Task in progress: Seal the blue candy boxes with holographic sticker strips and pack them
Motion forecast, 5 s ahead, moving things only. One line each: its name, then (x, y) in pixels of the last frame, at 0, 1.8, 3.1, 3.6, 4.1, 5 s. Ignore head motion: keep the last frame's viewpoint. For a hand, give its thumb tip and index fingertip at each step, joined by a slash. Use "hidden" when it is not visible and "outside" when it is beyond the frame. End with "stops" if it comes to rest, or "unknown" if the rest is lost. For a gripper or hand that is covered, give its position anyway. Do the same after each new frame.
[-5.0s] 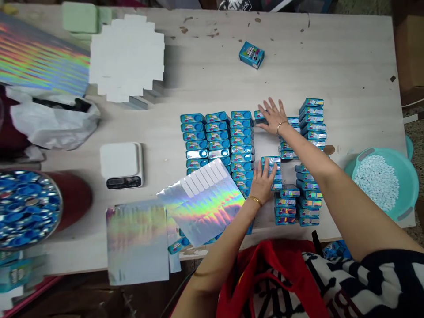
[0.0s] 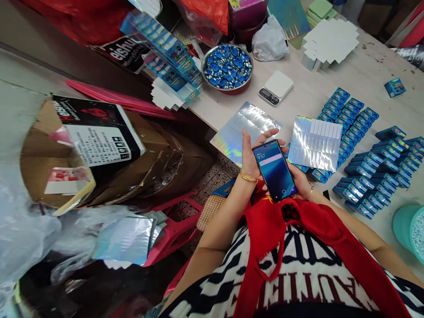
holographic sticker sheet: (315, 143) (315, 143) (315, 143) (315, 143) (315, 143) (310, 150)
black smartphone: (274, 170) (270, 172) (114, 179) hidden hidden hidden
left hand: (241, 127)/(278, 130) (247, 130)/(272, 135) (116, 185)/(118, 183) unknown
right hand: (282, 161)/(268, 160) (282, 159)/(260, 168) (215, 162)/(224, 163) (216, 158)/(224, 160) (230, 157)/(236, 158) (355, 179)/(347, 176)

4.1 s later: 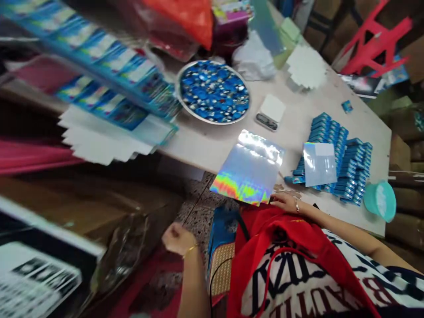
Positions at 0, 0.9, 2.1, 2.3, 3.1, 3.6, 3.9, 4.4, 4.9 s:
holographic sticker sheet: (320, 163) (311, 165) (319, 174) (325, 172) stops
holographic sticker strip: hidden hidden hidden (348, 152) (344, 132) (340, 133) stops
left hand: (201, 208)/(205, 203) (313, 151)/(308, 144) (334, 159)/(332, 160) (346, 151)/(342, 152) (341, 131)/(342, 131) (339, 131)/(338, 131) (337, 131)/(337, 132) (336, 131)/(335, 125) (332, 147)/(328, 145)
right hand: (271, 203)/(268, 199) (355, 184)/(347, 182) (329, 151)/(323, 153) (348, 152)/(335, 150) (347, 134)/(345, 137) (341, 134)/(340, 137) (340, 134)/(339, 137) (336, 140)/(336, 135) (340, 149)/(334, 148)

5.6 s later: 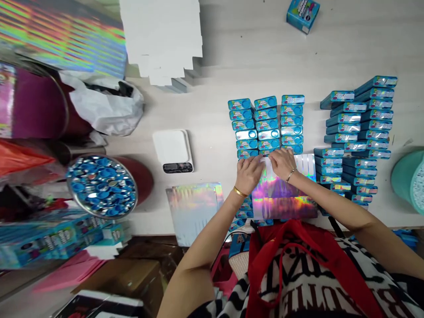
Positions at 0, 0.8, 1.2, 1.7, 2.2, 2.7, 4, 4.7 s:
holographic sticker strip: (264, 160) (295, 136) (299, 113) (295, 111) stops
holographic sticker strip: hidden hidden hidden hidden hidden (260, 160) (278, 153) (298, 119)
left hand: (262, 168)/(265, 167) (288, 132)/(282, 137) (291, 110)/(288, 114) (289, 109)/(285, 110) (287, 108)/(275, 99) (256, 161)/(254, 162) (271, 149)/(266, 153) (289, 119)/(289, 121)
right hand: (270, 157)/(270, 160) (306, 130)/(304, 138) (306, 107)/(310, 113) (303, 109)/(307, 96) (308, 127)/(299, 118) (264, 161)/(263, 157) (286, 151)/(288, 161) (305, 118)/(307, 124)

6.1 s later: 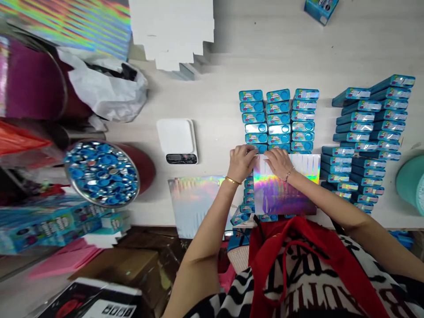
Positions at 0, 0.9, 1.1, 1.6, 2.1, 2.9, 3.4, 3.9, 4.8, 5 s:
holographic sticker sheet: (286, 185) (286, 185) (287, 185) (287, 190) (283, 186) (283, 186) (283, 186) (283, 186) (305, 202) (302, 212)
holographic sticker strip: (258, 156) (258, 161) (259, 161) (253, 179) (269, 163) (309, 127) stops
left hand: (256, 157)/(258, 153) (257, 159)/(258, 160) (256, 161)/(261, 159) (252, 178)/(247, 180) (259, 164)/(250, 167) (303, 125)/(301, 128) (303, 127)/(299, 125) (303, 125)/(294, 118) (272, 206)/(268, 198) (275, 226)/(273, 220)
right hand: (264, 159)/(263, 156) (264, 160)/(263, 156) (263, 157)/(264, 158) (262, 157)/(260, 154) (273, 172)/(272, 166) (318, 123)/(317, 130) (314, 124)/(312, 130) (312, 137)/(307, 129) (342, 192)/(340, 185) (332, 213)/(345, 187)

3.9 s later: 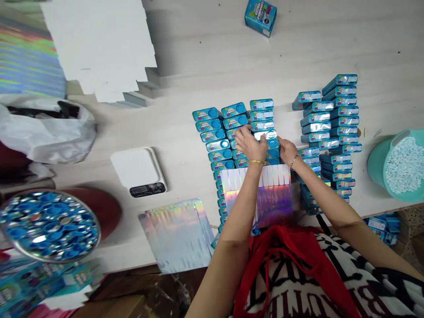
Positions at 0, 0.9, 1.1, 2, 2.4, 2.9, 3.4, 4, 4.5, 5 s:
holographic sticker sheet: (260, 197) (280, 210) (276, 221) outside (254, 304) (265, 235) (252, 208) (243, 208) stops
holographic sticker strip: hidden hidden hidden hidden hidden hidden hidden (266, 176) (265, 182) (276, 149)
left hand: (264, 133)/(253, 128) (244, 223)/(239, 215) (244, 246)/(244, 239) unknown
right hand: (276, 143)/(272, 135) (306, 196)/(307, 188) (297, 222)/(306, 192) outside outside/(259, 309) (268, 239)/(277, 233) (264, 186)/(274, 187) (263, 174)/(268, 179) (285, 168)/(271, 171) (285, 146)/(288, 152)

